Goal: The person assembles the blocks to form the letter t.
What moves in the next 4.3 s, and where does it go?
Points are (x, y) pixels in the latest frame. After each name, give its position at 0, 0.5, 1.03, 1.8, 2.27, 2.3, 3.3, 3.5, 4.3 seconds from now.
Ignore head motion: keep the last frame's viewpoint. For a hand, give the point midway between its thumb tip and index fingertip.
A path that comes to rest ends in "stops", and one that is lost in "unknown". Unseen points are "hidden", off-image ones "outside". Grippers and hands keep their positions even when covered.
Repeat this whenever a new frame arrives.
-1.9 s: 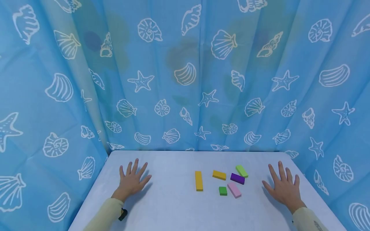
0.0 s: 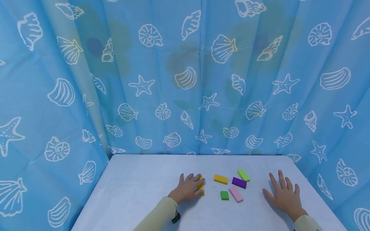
long yellow block: (201, 185) (199, 186) (196, 188) (193, 191) stops
left hand: (207, 183) (205, 184) (202, 187) (200, 187) (196, 190) stops
right hand: (266, 180) (265, 182) (264, 184) (262, 179) (256, 173) (256, 172) (253, 172) (250, 170) (234, 168)

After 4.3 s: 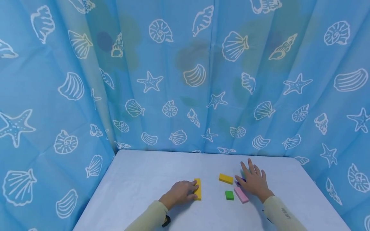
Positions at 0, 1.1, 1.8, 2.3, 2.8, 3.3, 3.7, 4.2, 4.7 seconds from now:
short yellow block: (226, 178) (226, 178) (224, 178) (224, 177) (224, 177) (223, 177) (222, 176) (220, 177) (213, 174)
right hand: (239, 168) (228, 171) (224, 177) (224, 177) (223, 175) (223, 176) (222, 175) (222, 173) (216, 171)

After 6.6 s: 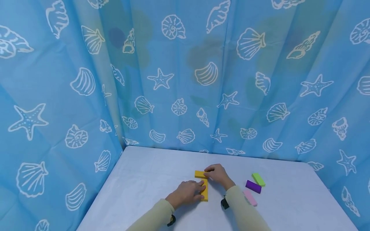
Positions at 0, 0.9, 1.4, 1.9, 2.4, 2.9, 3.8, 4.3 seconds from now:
right hand: (206, 171) (205, 172) (204, 172) (203, 172) (204, 173) (203, 171) (219, 169) (230, 169)

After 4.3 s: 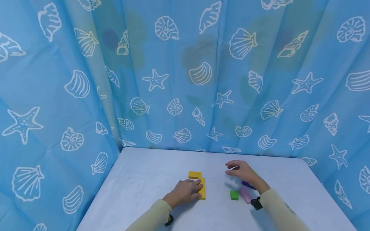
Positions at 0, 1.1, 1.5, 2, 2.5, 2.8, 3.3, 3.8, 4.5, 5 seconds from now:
purple block: (248, 184) (248, 184) (249, 183) (249, 183) (249, 183) (248, 183) (246, 182) (243, 181) (239, 180) (237, 179)
right hand: (227, 167) (245, 174) (248, 178) (250, 179) (252, 181) (251, 180) (249, 180) (245, 179) (242, 177) (240, 175)

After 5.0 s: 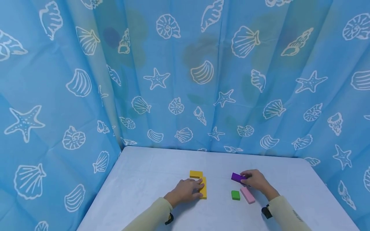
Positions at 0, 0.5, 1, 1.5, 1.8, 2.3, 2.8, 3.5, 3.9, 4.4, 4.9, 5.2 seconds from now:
purple block: (238, 178) (237, 178) (234, 176) (233, 175) (230, 175) (227, 174) (222, 174) (218, 173) (214, 173) (211, 174) stops
right hand: (241, 175) (241, 175) (239, 174) (237, 173) (234, 172) (231, 171) (226, 171) (223, 170) (219, 170) (216, 170) stops

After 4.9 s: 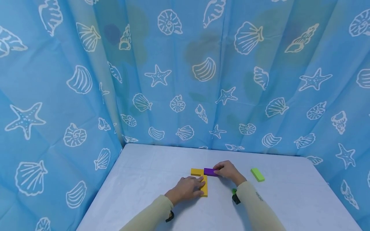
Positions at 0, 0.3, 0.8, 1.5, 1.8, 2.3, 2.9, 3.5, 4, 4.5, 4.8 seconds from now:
right hand: (215, 168) (215, 168) (215, 169) (215, 169) (215, 169) (215, 169) (215, 169) (214, 169) (208, 166) stops

